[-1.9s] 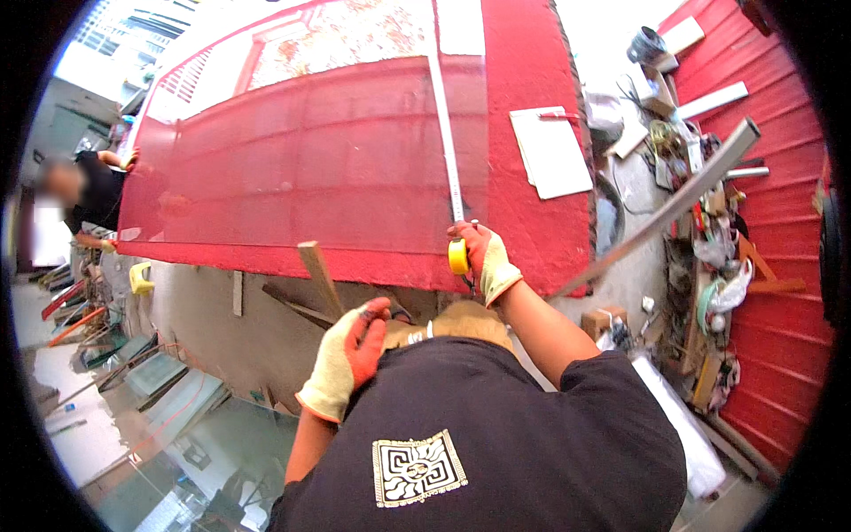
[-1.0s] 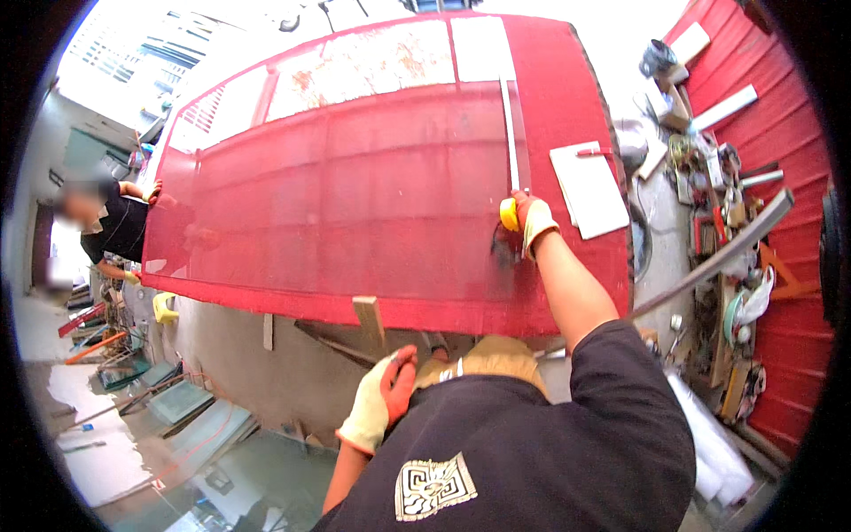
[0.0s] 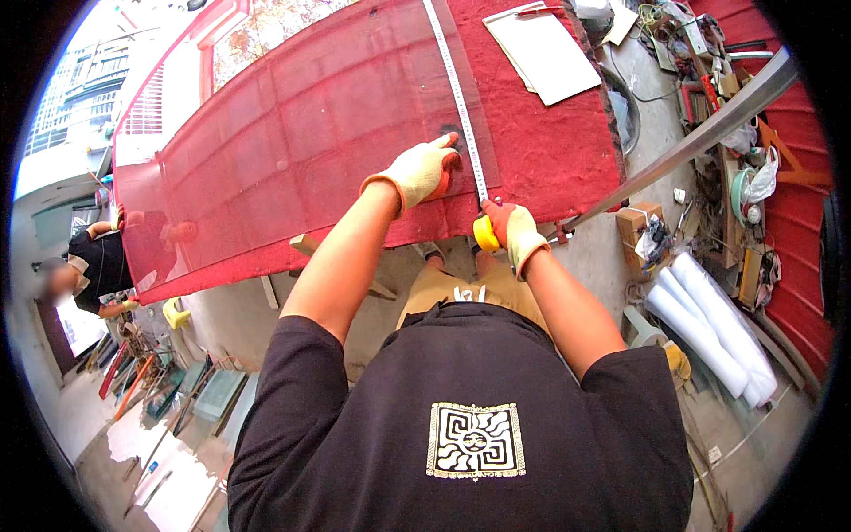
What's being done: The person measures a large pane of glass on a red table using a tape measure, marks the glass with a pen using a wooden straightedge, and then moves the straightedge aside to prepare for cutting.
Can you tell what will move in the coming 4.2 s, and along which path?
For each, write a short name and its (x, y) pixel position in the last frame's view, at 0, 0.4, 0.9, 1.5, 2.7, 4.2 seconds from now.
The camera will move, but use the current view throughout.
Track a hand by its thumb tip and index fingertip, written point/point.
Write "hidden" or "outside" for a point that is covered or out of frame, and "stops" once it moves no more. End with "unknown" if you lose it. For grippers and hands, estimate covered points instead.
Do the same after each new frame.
left hand: (440, 170)/(449, 162) (440, 130)/(452, 120) (412, 144)/(428, 134) (430, 147)/(443, 142) (423, 118)/(434, 115) (345, 169)/(355, 161)
right hand: (479, 204)/(489, 214) (475, 204)/(486, 217) (478, 205)/(490, 215) (484, 208)/(487, 211) (474, 201)/(472, 218) (490, 198)/(487, 215)

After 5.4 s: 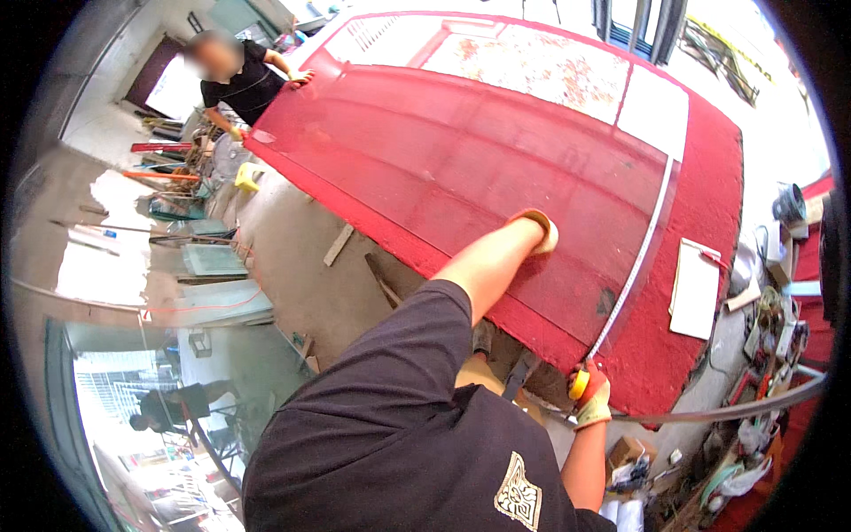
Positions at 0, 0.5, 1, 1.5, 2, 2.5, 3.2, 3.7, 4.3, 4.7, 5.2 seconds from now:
left hand: (532, 249)/(529, 251) (515, 262)/(518, 262) (529, 274)/(528, 273) (548, 271)/(529, 268) (540, 281)/(518, 274) (548, 281)/(528, 270) (541, 279)/(522, 273) (553, 279)/(535, 271) (541, 273)/(526, 267) (538, 274)/(539, 259) (528, 283)/(515, 272)

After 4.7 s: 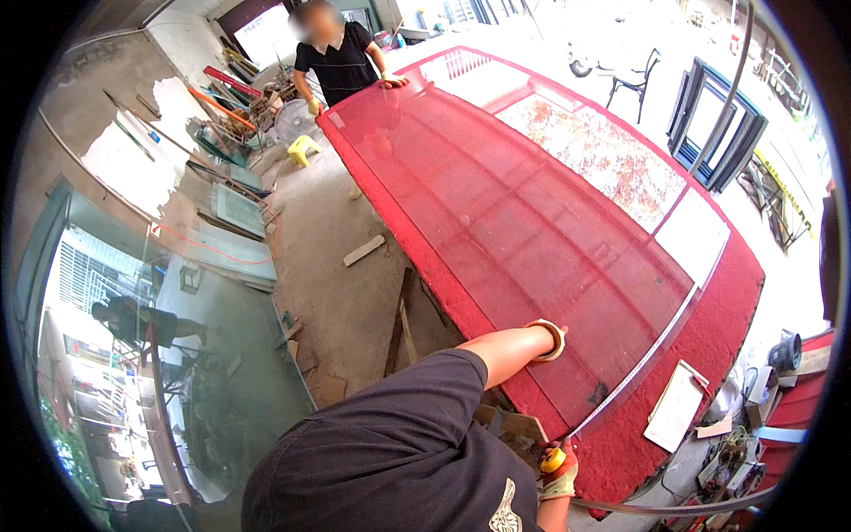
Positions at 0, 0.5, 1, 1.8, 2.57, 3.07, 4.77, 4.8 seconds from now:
left hand: (558, 354)/(563, 342) (549, 358)/(540, 345) (532, 379)/(540, 372) (433, 129)/(433, 125) (462, 166)/(459, 159) (511, 274)/(518, 265) (640, 429)/(673, 444) (637, 412)/(662, 419)

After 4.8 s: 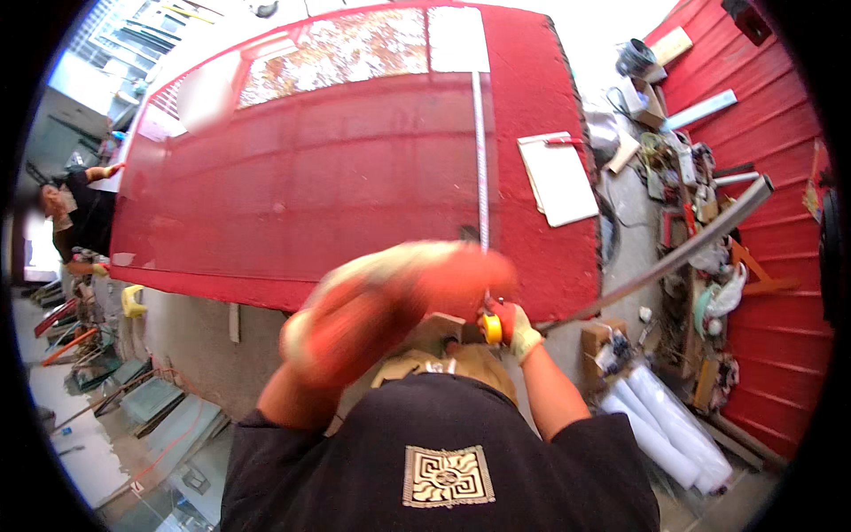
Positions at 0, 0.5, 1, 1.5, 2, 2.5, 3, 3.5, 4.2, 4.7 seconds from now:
yellow tape measure: (492, 327) (498, 322) (500, 304) (504, 299) (442, 285) (354, 282) (293, 280) (291, 282) (302, 276) (310, 269)
long wooden straightedge: (445, 322) (445, 322) (396, 344) (335, 369) (268, 393) (245, 435) (213, 446) (192, 444) (160, 407) (126, 391)
small marking pen: hidden hidden hidden (271, 364) (194, 424) hidden hidden hidden (137, 408) (128, 367)
left hand: (420, 295)/(473, 262) (429, 260)/(420, 234) (458, 324)/(452, 301) (265, 351)/(269, 345) (206, 421)/(190, 411) (198, 466)/(185, 458) (160, 464)/(158, 462) (142, 443)/(140, 441) (129, 402)/(129, 397) (129, 361)/(121, 359)
right hand: (489, 296)/(481, 310) (495, 289)/(487, 305) (497, 275)/(490, 292) (498, 273)/(492, 284) (440, 255)/(436, 261) (352, 253)/(352, 262) (288, 253)/(291, 259) (281, 258)/(292, 260) (293, 249)/(302, 255) (301, 245)/(309, 251)

